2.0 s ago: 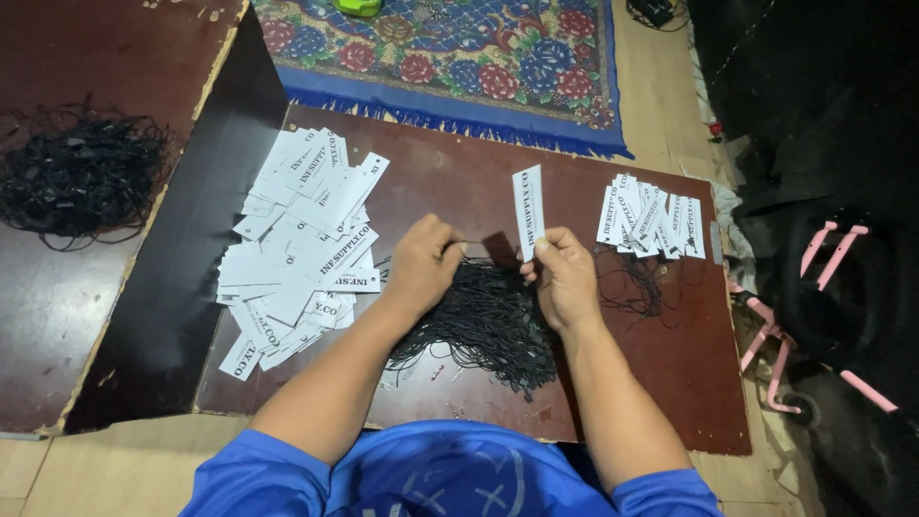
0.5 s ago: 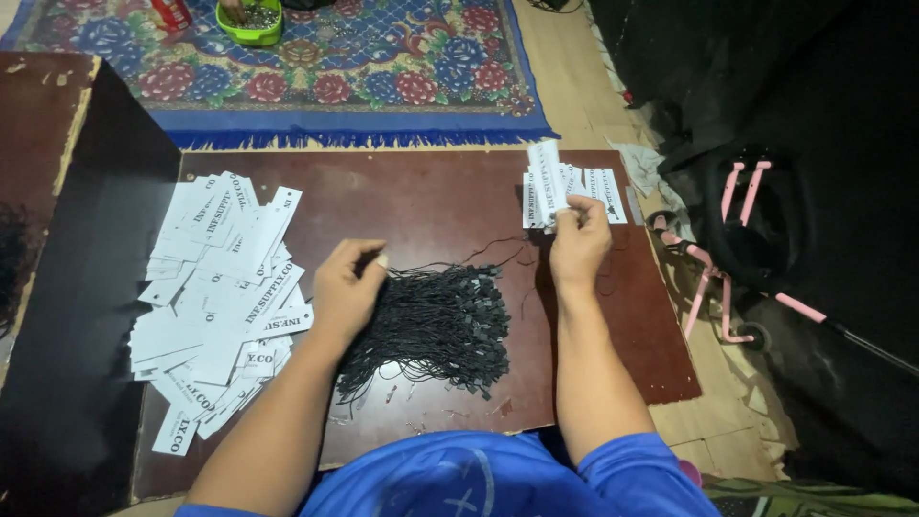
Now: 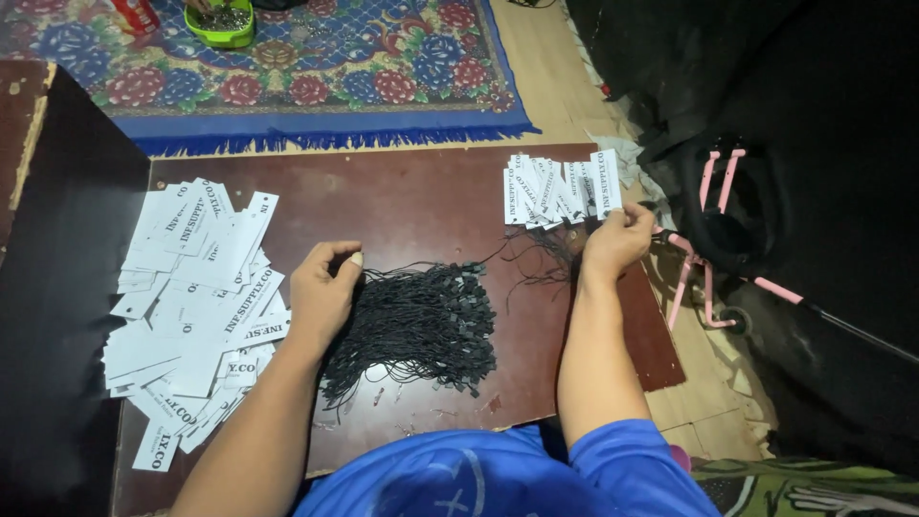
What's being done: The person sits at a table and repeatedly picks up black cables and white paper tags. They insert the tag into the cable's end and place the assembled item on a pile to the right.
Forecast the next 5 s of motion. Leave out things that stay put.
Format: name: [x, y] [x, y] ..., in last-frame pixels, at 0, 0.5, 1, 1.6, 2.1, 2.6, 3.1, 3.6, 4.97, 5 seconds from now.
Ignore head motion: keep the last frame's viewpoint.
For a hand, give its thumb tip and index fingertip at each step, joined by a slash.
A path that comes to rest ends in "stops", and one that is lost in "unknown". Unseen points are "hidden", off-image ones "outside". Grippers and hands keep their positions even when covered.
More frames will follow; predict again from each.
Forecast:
white paper tag: [606, 184] [595, 200] [579, 187] stops
black string with fastener: hidden hidden hidden hidden hidden hidden [418, 263] [423, 255] [395, 238] [395, 238]
left hand: [358, 261]/[360, 249] [360, 262]/[362, 248] [361, 262]/[364, 249] [360, 258]/[363, 246] [360, 260]/[362, 250] [379, 269]/[379, 260] [379, 274]/[379, 265] [380, 278]/[378, 267] [333, 244]/[341, 247] [331, 244]/[338, 247]
right hand: [620, 216]/[624, 208] [609, 222]/[610, 215] [590, 231]/[586, 220] [510, 222]/[501, 215] [466, 253]/[467, 248] [439, 262]/[440, 258] [445, 254]/[453, 253] [452, 247]/[448, 239] [461, 238]/[452, 236] [462, 237]/[452, 235]

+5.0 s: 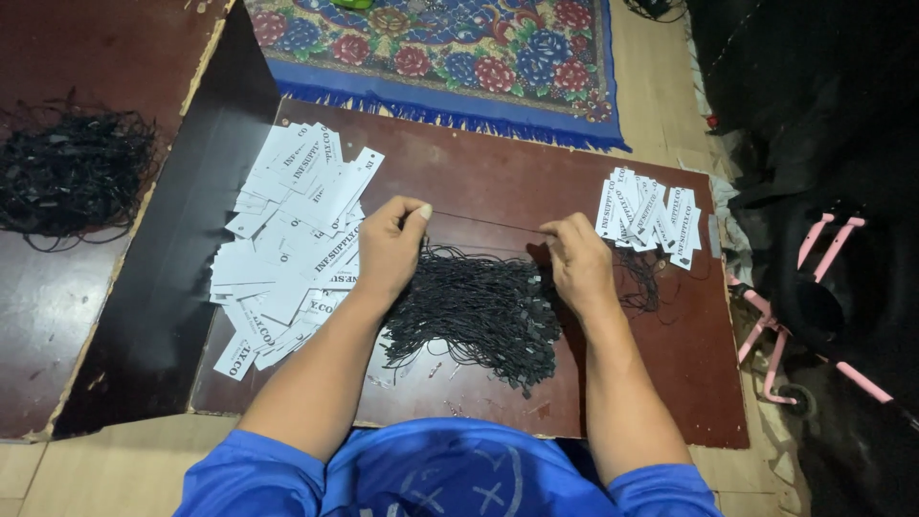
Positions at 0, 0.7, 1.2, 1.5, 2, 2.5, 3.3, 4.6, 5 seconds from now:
black string with fastener: [485, 221] [489, 234] [486, 233] [493, 239] [493, 246] [495, 246] [503, 249] [501, 250] [515, 250]
white paper tag: hidden hidden hidden hidden hidden hidden hidden [405, 194] [493, 250]
left hand: [425, 212]/[431, 216] [432, 224]/[441, 213] [426, 224]/[437, 215] [451, 238]/[461, 222] [476, 263]/[494, 230] [477, 268]/[497, 235] [339, 200]/[329, 198] [391, 202]/[404, 181] [472, 264]/[497, 236]
right hand: [549, 236]/[540, 231] [552, 236]/[543, 225] [542, 239]/[535, 228] [540, 238]/[535, 230] [483, 270]/[482, 267] [484, 267]/[487, 268] [527, 244]/[525, 245] [516, 252]/[515, 250] [517, 247]/[512, 249]

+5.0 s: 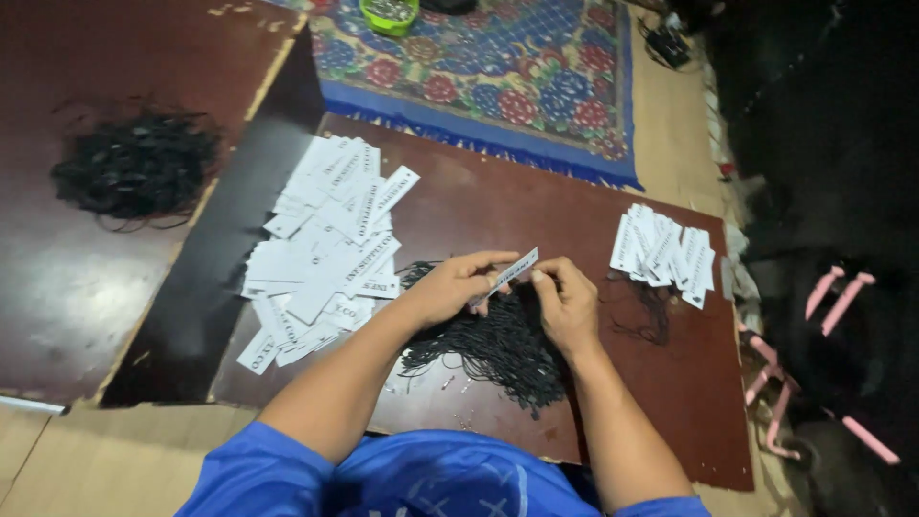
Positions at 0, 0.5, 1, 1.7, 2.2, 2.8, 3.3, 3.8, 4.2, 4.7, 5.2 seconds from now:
black string with fastener: [534, 273] [532, 274] [519, 275] [511, 284] [499, 258] [503, 258] [515, 253] [593, 288] [613, 286] [607, 292] hidden
white paper tag: [513, 271] [521, 283] [501, 322] [509, 280] [538, 242] [547, 231] [581, 221] [647, 215] [664, 230] [658, 245] [665, 239]
left hand: [492, 282]/[518, 258] [501, 313]/[528, 271] [505, 286]/[510, 285] [485, 267]/[491, 271] [452, 233]/[450, 236] [467, 256]/[457, 259] [464, 247]/[452, 255] [522, 323]/[520, 321] [525, 316]/[527, 318] [512, 439]/[551, 466] unknown
right hand: [536, 271]/[531, 272] [533, 273]/[530, 276] [517, 286]/[514, 290] [529, 281]/[528, 279] [546, 268]/[546, 266] [551, 263]/[553, 258] [577, 257]/[576, 257] [642, 258]/[647, 251] [667, 267]/[669, 257] [658, 262]/[670, 255] [599, 259]/[600, 252]

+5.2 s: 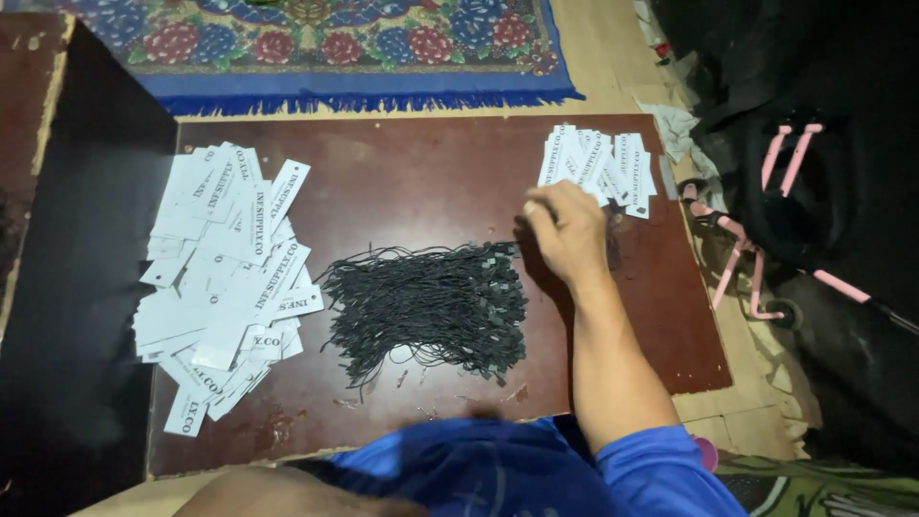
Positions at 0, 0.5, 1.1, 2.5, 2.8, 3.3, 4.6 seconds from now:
right hand: [531, 203]/[530, 196] [471, 243]/[482, 239] [484, 230]/[490, 228] [481, 243]/[491, 237] [482, 238]/[490, 234] [497, 224]/[492, 217] [492, 224]/[484, 219]

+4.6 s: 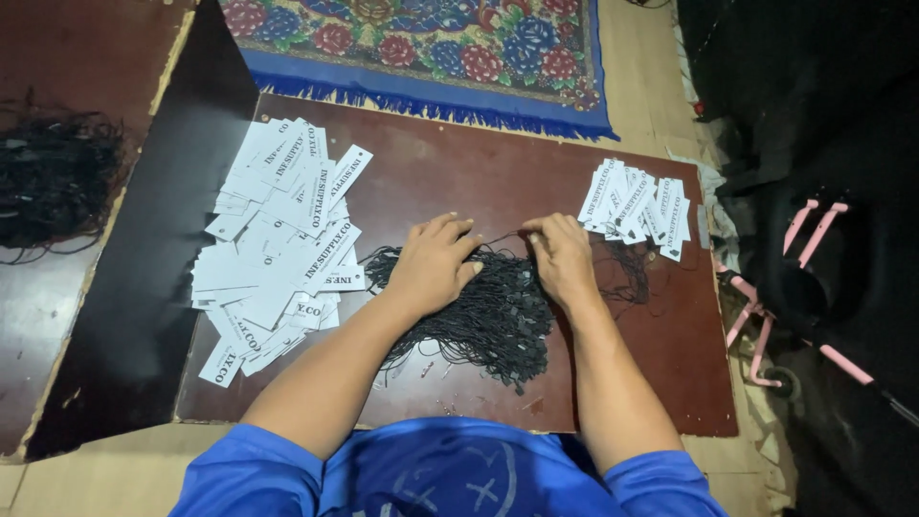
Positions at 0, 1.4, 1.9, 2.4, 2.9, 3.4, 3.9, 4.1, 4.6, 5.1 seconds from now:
black string with fastener: [498, 238] [497, 235] [495, 234] [489, 230] [484, 242] [481, 244] [474, 219] [475, 221] [469, 239] [486, 231]
left hand: [477, 265]/[479, 241] [457, 235]/[465, 220] [447, 230]/[453, 219] [434, 225]/[440, 215] [461, 241]/[471, 235] [464, 240]/[471, 235] [422, 210]/[425, 195] [420, 211]/[423, 199] [465, 242]/[474, 222] [465, 245]/[475, 233]
right hand: [532, 237]/[525, 231] [540, 232]/[532, 226] [546, 236]/[539, 228] [548, 236]/[543, 228] [507, 245]/[506, 228] [495, 249]/[497, 253] [527, 233]/[531, 232] [527, 231]/[528, 223] [466, 253]/[468, 239] [482, 248]/[487, 249]

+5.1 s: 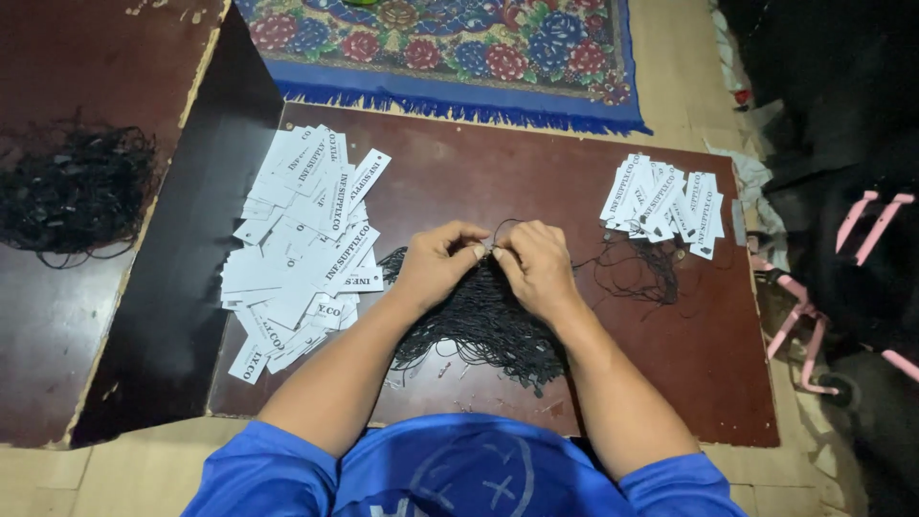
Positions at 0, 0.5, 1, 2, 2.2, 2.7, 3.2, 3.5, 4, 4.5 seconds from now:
left hand: [479, 247]/[488, 234] [483, 247]/[486, 248] [485, 249]/[484, 255] [483, 250]/[482, 252] [482, 249]/[480, 253] [404, 206]/[392, 197] [338, 207]/[319, 200] [345, 204]/[336, 202] [409, 217]/[404, 202] [411, 222]/[411, 206]

